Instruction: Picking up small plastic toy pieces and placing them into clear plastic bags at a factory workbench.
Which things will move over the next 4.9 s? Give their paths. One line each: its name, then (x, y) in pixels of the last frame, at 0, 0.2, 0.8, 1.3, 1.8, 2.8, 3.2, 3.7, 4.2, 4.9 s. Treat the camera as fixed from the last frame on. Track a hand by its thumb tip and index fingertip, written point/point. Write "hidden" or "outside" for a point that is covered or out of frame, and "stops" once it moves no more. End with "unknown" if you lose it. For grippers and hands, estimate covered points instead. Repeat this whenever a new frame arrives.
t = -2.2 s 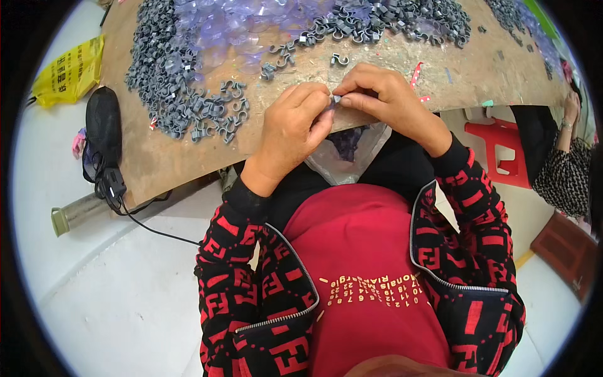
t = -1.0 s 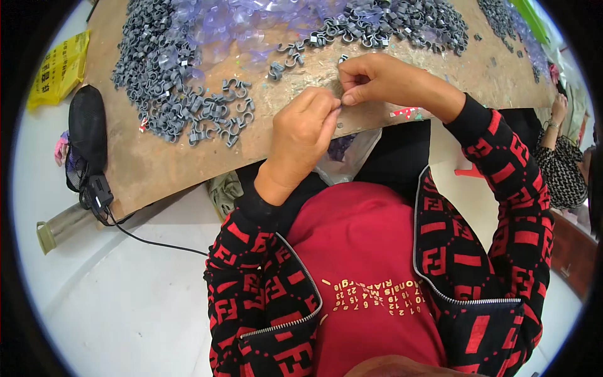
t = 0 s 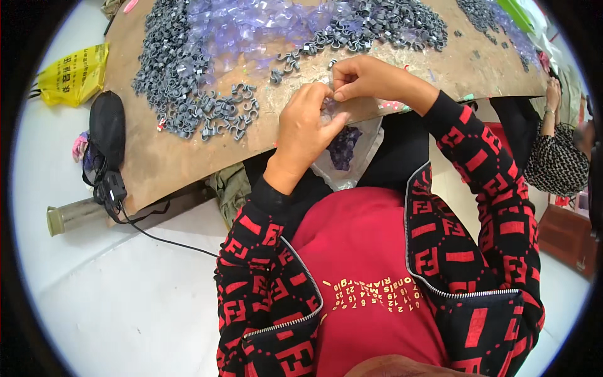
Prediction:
translucent purple suction cup: (328, 107) (325, 103) (321, 94) (325, 101) (327, 106) (331, 96) (325, 97) (325, 97) (346, 100) (350, 108)
gray plastic clip: hidden (331, 99) (328, 90) (333, 100) (335, 104) (350, 101) (353, 107) (358, 93) (366, 75) (352, 96)
left hand: (336, 110)/(331, 98) (333, 110)/(330, 95) (319, 103)/(318, 86) (331, 102)/(326, 89) (333, 112)/(329, 98) (329, 101)/(327, 90) (324, 104)/(323, 91) (328, 103)/(322, 90) (334, 101)/(342, 89) (333, 109)/(338, 99)
right hand: (337, 100)/(344, 94) (339, 98)/(342, 93) (332, 92)/(334, 84) (341, 104)/(341, 95) (343, 104)/(341, 96) (353, 107)/(349, 92) (366, 114)/(357, 93) (362, 101)/(360, 91) (378, 80)/(368, 62) (366, 100)/(362, 88)

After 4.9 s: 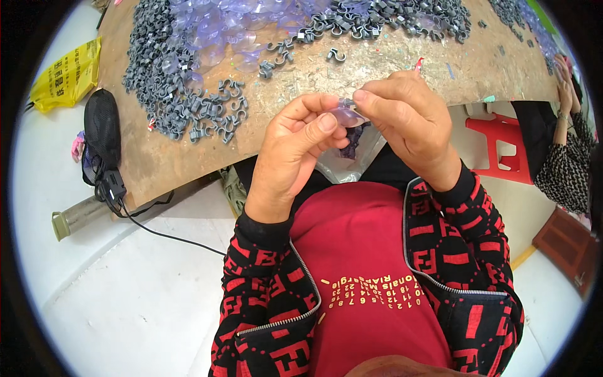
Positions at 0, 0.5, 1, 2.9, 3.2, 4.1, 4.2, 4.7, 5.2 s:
translucent purple suction cup: (347, 115) (346, 116) (345, 112) (334, 123) (329, 97) (326, 96) (327, 98) (335, 99) (331, 101)
gray plastic clip: (350, 102) (347, 103) (363, 106) (348, 122) (343, 95) (337, 93) (336, 96) hidden hidden
left hand: (326, 117)/(334, 102) (332, 120)/(333, 107) (338, 116)/(339, 100) (331, 128)/(336, 118) (330, 106)/(331, 80) (324, 105)/(323, 88) (325, 105)/(324, 93) (327, 104)/(331, 94) (328, 99)/(332, 90)
right hand: (368, 105)/(361, 94) (369, 114)/(362, 103) (375, 103)/(361, 90) (361, 134)/(361, 120) (349, 101)/(344, 90) (343, 99)/(345, 88) (343, 99)/(343, 88) (344, 98)/(343, 87) (340, 94)/(338, 80)

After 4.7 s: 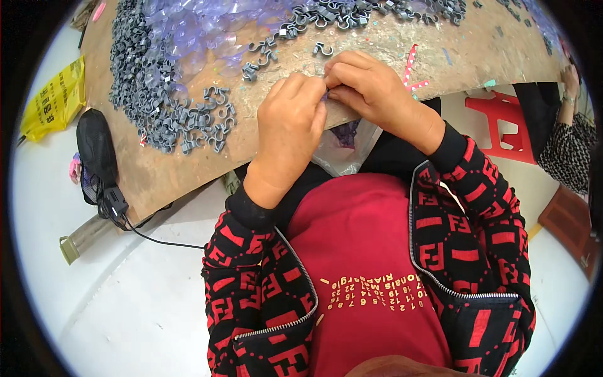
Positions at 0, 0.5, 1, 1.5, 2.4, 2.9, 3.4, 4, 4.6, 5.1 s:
translucent purple suction cup: (325, 96) (321, 99) (317, 103) (313, 106) hidden hidden hidden hidden hidden hidden
gray plastic clip: (323, 49) (323, 49) (323, 49) (323, 50) (322, 51) (366, 46) (343, 77) (359, 118) (355, 119) (359, 107)
translucent purple suction cup: hidden hidden hidden hidden hidden (233, 57) (249, 61) (328, 110) (338, 121) (335, 106)
left hand: (318, 103)/(320, 92) (318, 96)/(321, 87) (320, 94)/(322, 88) (316, 118)/(310, 102) (297, 121)/(291, 94) (230, 67)/(232, 49) (245, 66)/(245, 48) (320, 113)/(321, 89) (329, 117)/(337, 98) (336, 110)/(345, 100)
right hand: (335, 93)/(334, 82) (331, 90)/(327, 75) (328, 82)/(321, 73) (387, 87)/(376, 74) (330, 56)/(321, 42) (375, 50)/(364, 34) (357, 76)/(348, 61) (365, 121)/(355, 99) (369, 119)/(364, 110) (367, 89)/(352, 87)

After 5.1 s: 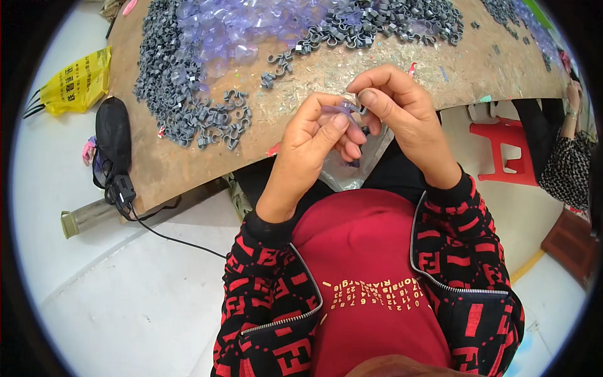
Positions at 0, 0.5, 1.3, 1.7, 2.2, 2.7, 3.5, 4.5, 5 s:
gray plastic clip: (358, 109) (355, 111) (378, 121) (367, 113) hidden hidden (339, 98) (339, 93) hidden
translucent purple suction cup: (338, 110) (344, 113) (353, 129) (352, 124) (359, 133) (351, 131) (331, 102) (328, 95) (338, 93)
left hand: (339, 113)/(348, 106) (334, 112)/(350, 113) (350, 125)/(361, 122) (348, 125)/(354, 116) (346, 123)/(355, 129) (342, 123)/(346, 135) (325, 104)/(333, 93) (329, 99)/(329, 86) (332, 98)/(333, 91)
right hand: (365, 94)/(353, 93) (353, 113)/(359, 105) (389, 122)/(375, 109) (376, 120)/(368, 107) (378, 129)/(365, 113) (378, 131)/(362, 118) (342, 105)/(341, 89) (345, 98)/(341, 86) (345, 95)/(350, 86)

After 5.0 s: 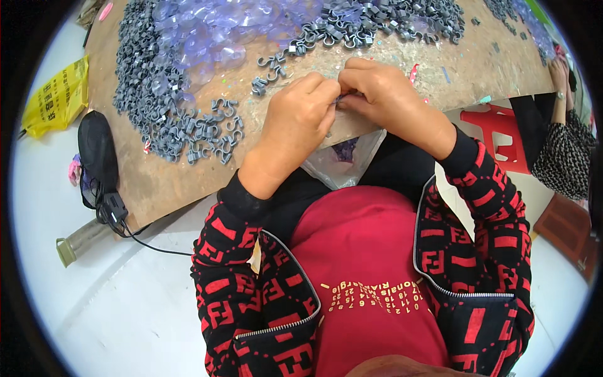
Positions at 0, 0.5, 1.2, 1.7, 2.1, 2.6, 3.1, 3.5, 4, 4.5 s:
gray plastic clip: hidden hidden (337, 97) (350, 148) hidden hidden hidden hidden hidden hidden
translucent purple suction cup: (337, 99) (331, 99) (323, 98) (338, 154) hidden hidden hidden hidden hidden hidden
translucent purple suction cup: hidden hidden hidden hidden hidden (242, 56) (232, 80) (296, 93) (311, 86) (308, 90)
gray plastic clip: (259, 86) (259, 86) (259, 86) (259, 86) (259, 86) (259, 86) (294, 74) (328, 67) (335, 72) (343, 68)
left hand: (331, 104)/(333, 96) (331, 107)/(334, 104) (320, 110)/(316, 94) (350, 161)/(342, 134) (363, 174)/(360, 154) (238, 61)/(238, 52) (226, 89)/(226, 70) (296, 103)/(291, 90) (322, 93)/(310, 87) (319, 95)/(311, 90)
right hand: (345, 99)/(350, 89) (343, 96)/(347, 87) (358, 95)/(350, 75) (368, 94)/(359, 86) (366, 95)/(358, 88) (326, 97)/(316, 84) (305, 79)/(292, 61) (335, 75)/(330, 60) (345, 78)/(344, 71) (352, 76)/(346, 68)

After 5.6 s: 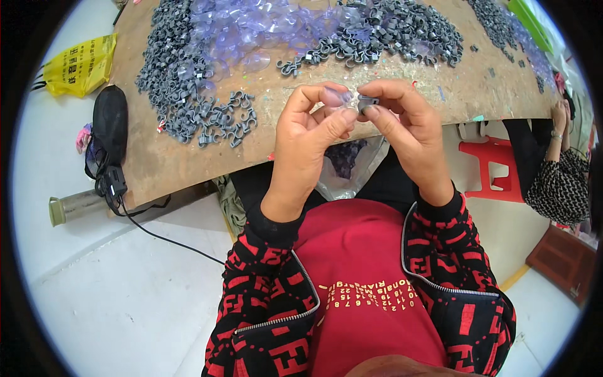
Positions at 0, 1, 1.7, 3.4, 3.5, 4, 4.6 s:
translucent purple suction cup: (336, 97) (341, 105) (355, 123) (341, 115) (339, 121) (339, 124) (346, 121)
gray plastic clip: (367, 104) (363, 108) (363, 116) (365, 107) (365, 109) (361, 111) (360, 112)
left hand: (347, 111)/(333, 102) (338, 110)/(342, 90) (350, 133)/(356, 112) (339, 116)/(336, 101) (339, 119)/(339, 104) (337, 126)/(337, 115) (335, 130)/(340, 115)
right hand: (373, 112)/(365, 91) (369, 115)/(372, 98) (371, 111)/(357, 106) (367, 112)/(365, 111) (364, 118)/(364, 114) (364, 119)/(370, 117) (358, 122)/(368, 113)

